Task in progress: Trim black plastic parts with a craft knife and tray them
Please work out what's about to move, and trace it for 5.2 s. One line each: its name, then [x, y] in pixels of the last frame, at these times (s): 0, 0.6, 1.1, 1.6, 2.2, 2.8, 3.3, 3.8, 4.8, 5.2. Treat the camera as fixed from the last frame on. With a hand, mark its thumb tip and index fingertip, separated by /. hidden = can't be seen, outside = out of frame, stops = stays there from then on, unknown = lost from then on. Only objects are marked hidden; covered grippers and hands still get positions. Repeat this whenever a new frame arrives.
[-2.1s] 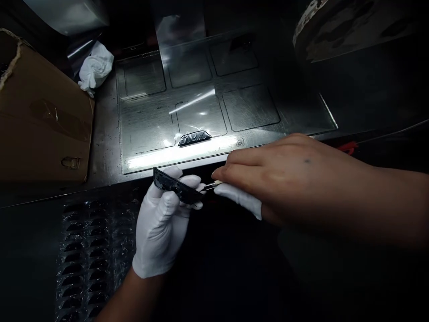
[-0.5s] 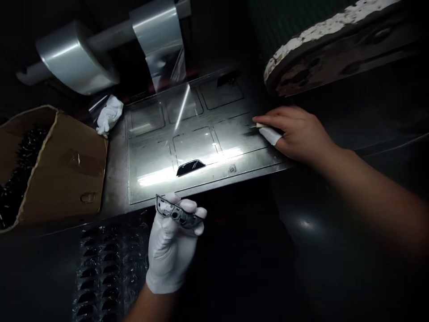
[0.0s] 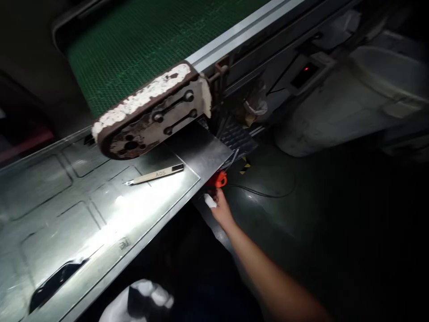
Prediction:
beige craft knife: [158, 174] [158, 174] [158, 174] [158, 174] [158, 174] [158, 174] [158, 174] [158, 174] [145, 172] [54, 256]
black plastic part: hidden hidden hidden hidden [167, 261] outside outside [85, 236] stops
red air blow gun: [219, 182] [211, 268] [207, 259] [210, 254] [247, 196] [223, 180] stops
right hand: [202, 194]/[202, 189] [217, 276]/[217, 266] [204, 271]/[209, 253] [208, 265]/[211, 254] [234, 201]/[233, 189] outside outside [70, 234]/[71, 238] [151, 185]/[146, 172] [83, 241]/[58, 252]

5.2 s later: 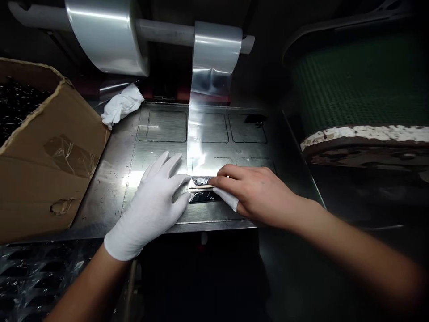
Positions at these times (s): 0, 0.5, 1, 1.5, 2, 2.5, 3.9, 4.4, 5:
beige craft knife: [209, 186] [262, 189] [272, 169] [279, 173] stops
black plastic part: [204, 197] [204, 197] [204, 197] [205, 206] [209, 204] [192, 221] outside outside hidden
left hand: [189, 192]/[191, 183] [191, 193]/[190, 186] [204, 201]/[210, 194] [198, 208]/[202, 207] [200, 202]/[203, 204] [182, 220]/[197, 217] outside outside [160, 250]/[172, 238]
right hand: [236, 192]/[211, 185] [295, 195]/[263, 186] [294, 193]/[288, 173] [244, 210]/[227, 206] [246, 206]/[223, 199] [249, 211]/[229, 205] [171, 278]/[168, 264] [200, 255]/[195, 243] [211, 240]/[208, 236]

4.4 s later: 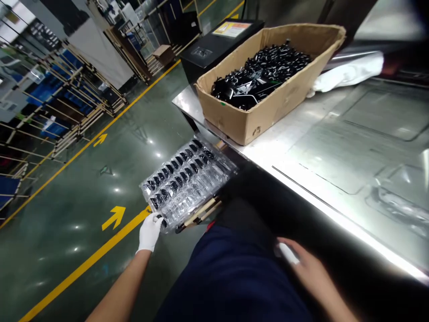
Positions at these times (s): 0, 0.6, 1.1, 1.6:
black plastic part: [388, 205] [388, 205] [376, 199] [371, 194]
left hand: [163, 216]/[159, 215] [322, 205]/[348, 207] [394, 198]/outside [405, 195]/[414, 207]
right hand: [283, 252]/[278, 240] [304, 258]/[298, 251] [318, 277]/[309, 265] [315, 273]/[305, 265]

